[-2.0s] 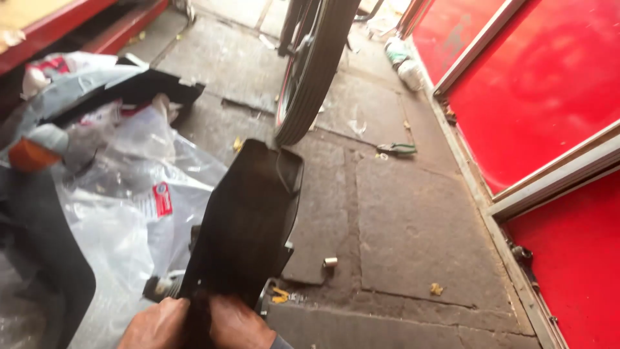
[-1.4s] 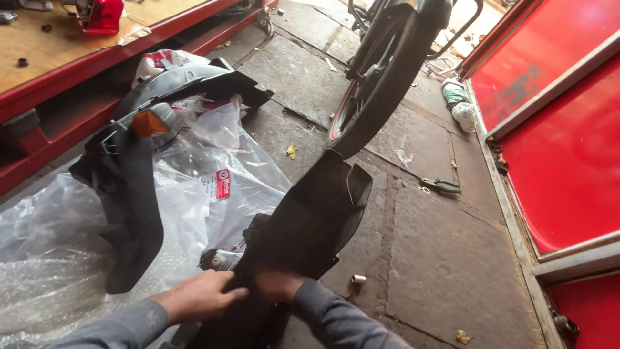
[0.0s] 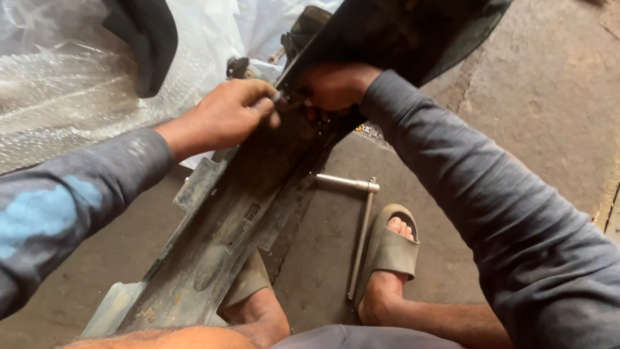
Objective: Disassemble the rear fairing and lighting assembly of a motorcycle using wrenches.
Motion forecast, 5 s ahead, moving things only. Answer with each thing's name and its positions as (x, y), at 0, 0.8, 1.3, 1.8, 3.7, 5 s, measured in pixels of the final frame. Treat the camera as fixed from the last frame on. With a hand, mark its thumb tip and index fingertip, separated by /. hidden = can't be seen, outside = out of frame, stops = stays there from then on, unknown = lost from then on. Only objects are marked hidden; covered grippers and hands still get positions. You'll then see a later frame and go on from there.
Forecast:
black rear fender with license plate: (286, 141) (293, 132) (306, 144) (305, 120) outside outside
rusty flat metal bracket: hidden (305, 60) (421, 166) (438, 94) (315, 246) (382, 186)
tail light assembly with mount and wires: hidden hidden (376, 80) (366, 116) (300, 259) (325, 190)
left hand: (274, 101)/(278, 102) (262, 152)/(245, 127) (352, 127)/(315, 103) (244, 66)/(263, 81) outside (51, 105)/(72, 80)
right hand: (303, 102)/(303, 113) (358, 66)/(364, 66) (435, 165)/(443, 162) (427, 135)/(426, 131) (336, 239)/(292, 246) (378, 201)/(373, 186)

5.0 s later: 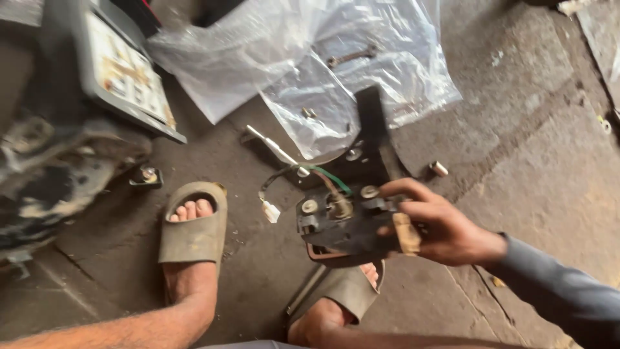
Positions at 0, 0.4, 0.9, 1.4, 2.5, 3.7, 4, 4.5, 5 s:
black rear fender with license plate: (68, 145) (228, 138) stops
rusty flat metal bracket: (406, 235) outside outside (493, 216) (534, 156) (512, 161) (496, 151) (478, 125) (469, 59)
tail light assembly with mount and wires: (351, 213) (395, 202) (393, 195) (317, 229) (287, 214) stops
black fender with orange turn signal: outside outside outside outside outside outside outside outside (586, 51)
left hand: (221, 28)/(233, 21) (331, 242)/(343, 159) (369, 234)/(355, 161) (286, 255)/(281, 215) outside outside outside (367, 27)/outside outside
right hand: (394, 246)/(398, 230) (450, 244)/(451, 186) (438, 228)/(445, 190) (424, 212)/(409, 206) (462, 196)/(435, 167) (446, 168)/(430, 159) (440, 157)/(425, 147) (436, 144)/(425, 129) (431, 122)/(418, 109)

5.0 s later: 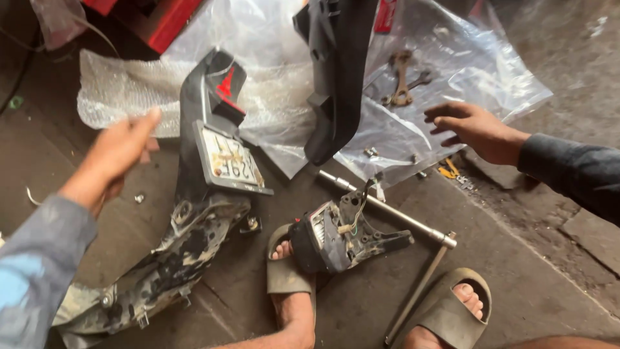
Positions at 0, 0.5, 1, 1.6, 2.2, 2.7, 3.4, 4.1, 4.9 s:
black rear fender with license plate: (203, 204) (201, 203) (147, 208) (125, 230) (157, 238) (178, 233) (128, 133) (257, 233) (206, 202)
left hand: (157, 113)/(157, 131) (180, 168)/(201, 185) (117, 159)/(137, 174) (85, 182)/(108, 185) (125, 195)/(143, 204) (150, 191)/(174, 200) (68, 115)/(73, 132) (225, 252)/(198, 236) unknown
right hand: (436, 122)/(425, 114) (428, 136)/(417, 139) (428, 140)/(417, 142) (429, 138)/(420, 139) (427, 138)/(417, 145) (422, 145)/(414, 152) (408, 113)/(395, 126) (389, 195)/(346, 122) (388, 288)/(373, 287)

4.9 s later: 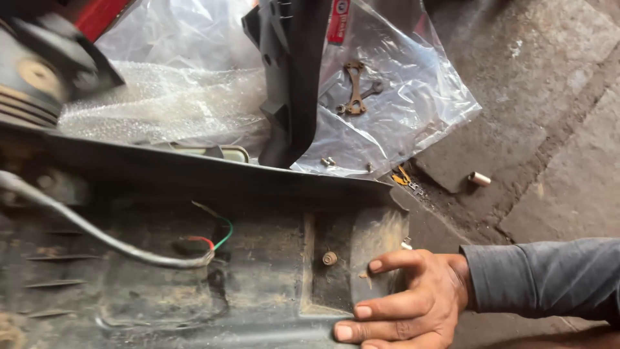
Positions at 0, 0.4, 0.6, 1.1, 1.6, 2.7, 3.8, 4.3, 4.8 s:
black rear fender with license plate: (165, 242) (229, 215) (330, 214) (592, 211) (480, 196) (470, 133) (431, 142) (478, 139) (541, 140)
right hand: (380, 332)/(367, 335) outside (471, 278)/(459, 216) (539, 277)/(527, 257) (482, 287)/(481, 279) unknown

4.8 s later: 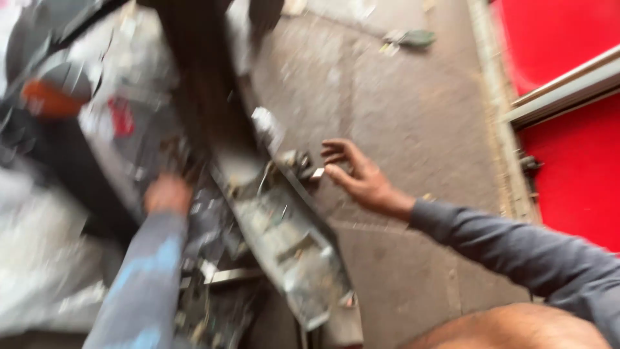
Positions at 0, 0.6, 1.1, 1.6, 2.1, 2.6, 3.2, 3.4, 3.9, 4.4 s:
black rear fender with license plate: (244, 179) (244, 179) (244, 179) (253, 180) (253, 182) (255, 187) (257, 190) (248, 190) (255, 192) (254, 191)
small combination wrench: hidden hidden (306, 223) (329, 245) (345, 244) (345, 248) (347, 238) (344, 238) (344, 234) (347, 230)
left hand: (177, 179)/(165, 177) (178, 165)/(176, 167) (296, 207)/(285, 199) (305, 241)/(314, 241) (333, 253)/(328, 238) (344, 253)/(336, 243) (345, 251)/(331, 241) (345, 252)/(329, 240) (347, 256)/(340, 241) (346, 257)/(331, 237)
right hand: (329, 165)/(326, 141) (374, 140)/(378, 127) (323, 236)/(323, 256) (342, 251)/(340, 267) (351, 249)/(341, 240) (350, 261)/(338, 233) (360, 249)/(348, 231) (366, 252)/(343, 230) (362, 238)/(341, 225) (358, 231)/(364, 226)

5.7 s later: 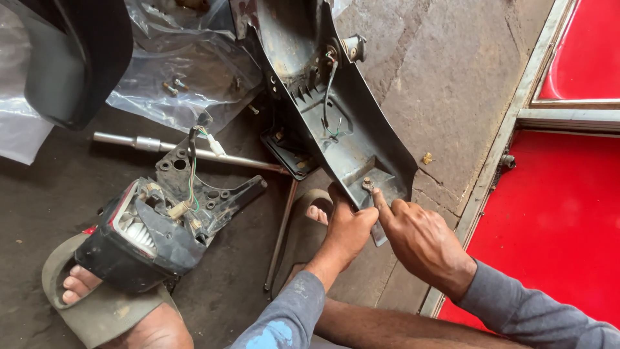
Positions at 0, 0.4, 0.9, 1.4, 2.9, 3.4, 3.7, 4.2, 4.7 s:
small combination wrench: (372, 194) (370, 198) (373, 188) (381, 185) (378, 184) (382, 175) (394, 185) (379, 192) (380, 189)
left hand: (372, 212)/(371, 197) (369, 215)/(379, 220) (369, 215)/(371, 217) (370, 209)/(372, 212) (367, 204)/(370, 208) (363, 198)/(369, 207) (373, 199)/(377, 210) (364, 182)/(375, 194) (368, 188)/(375, 199)
right hand: (401, 222)/(380, 184) (393, 219)/(381, 185) (397, 216)/(379, 184) (425, 204)/(387, 179) (408, 209)/(383, 180) (422, 183)/(387, 171) (437, 201)/(400, 182) (408, 220)/(383, 185) (402, 215)/(387, 179)

